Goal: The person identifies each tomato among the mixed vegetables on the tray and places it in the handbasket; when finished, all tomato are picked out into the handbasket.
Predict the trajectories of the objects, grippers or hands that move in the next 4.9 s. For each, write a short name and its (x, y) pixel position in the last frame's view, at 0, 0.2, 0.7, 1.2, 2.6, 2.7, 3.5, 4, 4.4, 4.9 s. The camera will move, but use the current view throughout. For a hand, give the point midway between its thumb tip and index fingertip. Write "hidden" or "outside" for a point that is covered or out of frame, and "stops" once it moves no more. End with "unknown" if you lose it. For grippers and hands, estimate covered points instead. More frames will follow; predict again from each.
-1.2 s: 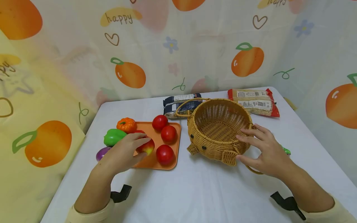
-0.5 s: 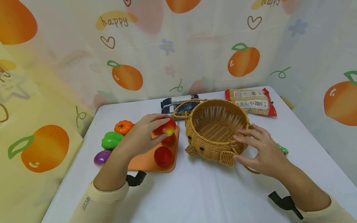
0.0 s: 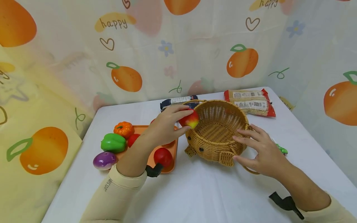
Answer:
red and yellow tomato: (189, 118) (199, 119) (209, 125) (215, 143) stops
red and yellow tomato: (163, 157) (163, 157) (163, 157) (163, 157) (163, 157) (163, 157) (164, 158) (164, 159) (163, 158) (165, 149)
left hand: (188, 121) (198, 121) (208, 127) (209, 129) (175, 147) (171, 151) (165, 162) (165, 162) (164, 162) (167, 154)

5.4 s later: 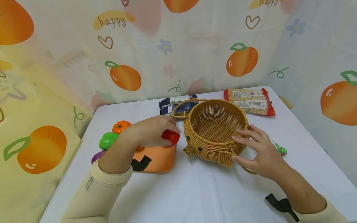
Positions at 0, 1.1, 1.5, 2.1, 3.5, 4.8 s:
red and yellow tomato: (170, 136) (206, 122) (209, 128) (206, 129) (220, 125) (220, 125)
left hand: (172, 140) (207, 126) (210, 130) (210, 130) (177, 122) (167, 140)

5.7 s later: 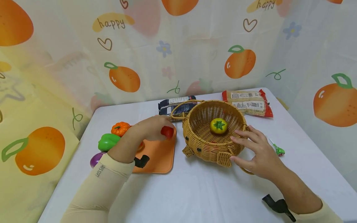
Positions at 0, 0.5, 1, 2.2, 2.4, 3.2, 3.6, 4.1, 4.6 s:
red and yellow tomato: (166, 131) (169, 118) (188, 111) (206, 129) stops
left hand: (168, 134) (171, 120) (189, 113) (207, 128) (208, 128) (180, 118) (165, 121) (158, 127) (159, 127)

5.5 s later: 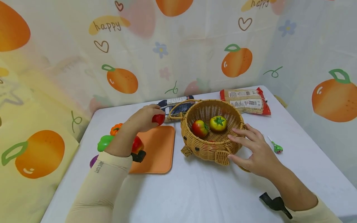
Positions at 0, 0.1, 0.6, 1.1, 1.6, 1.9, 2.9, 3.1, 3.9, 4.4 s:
red and yellow tomato: (158, 118) (160, 116) (179, 106) (205, 121) (207, 125) (212, 133) stops
left hand: (159, 121) (160, 118) (180, 110) (206, 125) (208, 128) (208, 127) (186, 122) (176, 125) (143, 142) (137, 145)

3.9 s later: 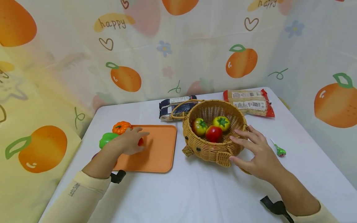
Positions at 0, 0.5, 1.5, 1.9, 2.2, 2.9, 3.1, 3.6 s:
red and yellow tomato: (137, 141) (136, 142) (143, 137) (150, 123) (162, 113) (203, 118) (203, 124) hidden
left hand: (145, 141) (139, 143) (145, 139) (153, 126) (166, 117) (204, 124) stops

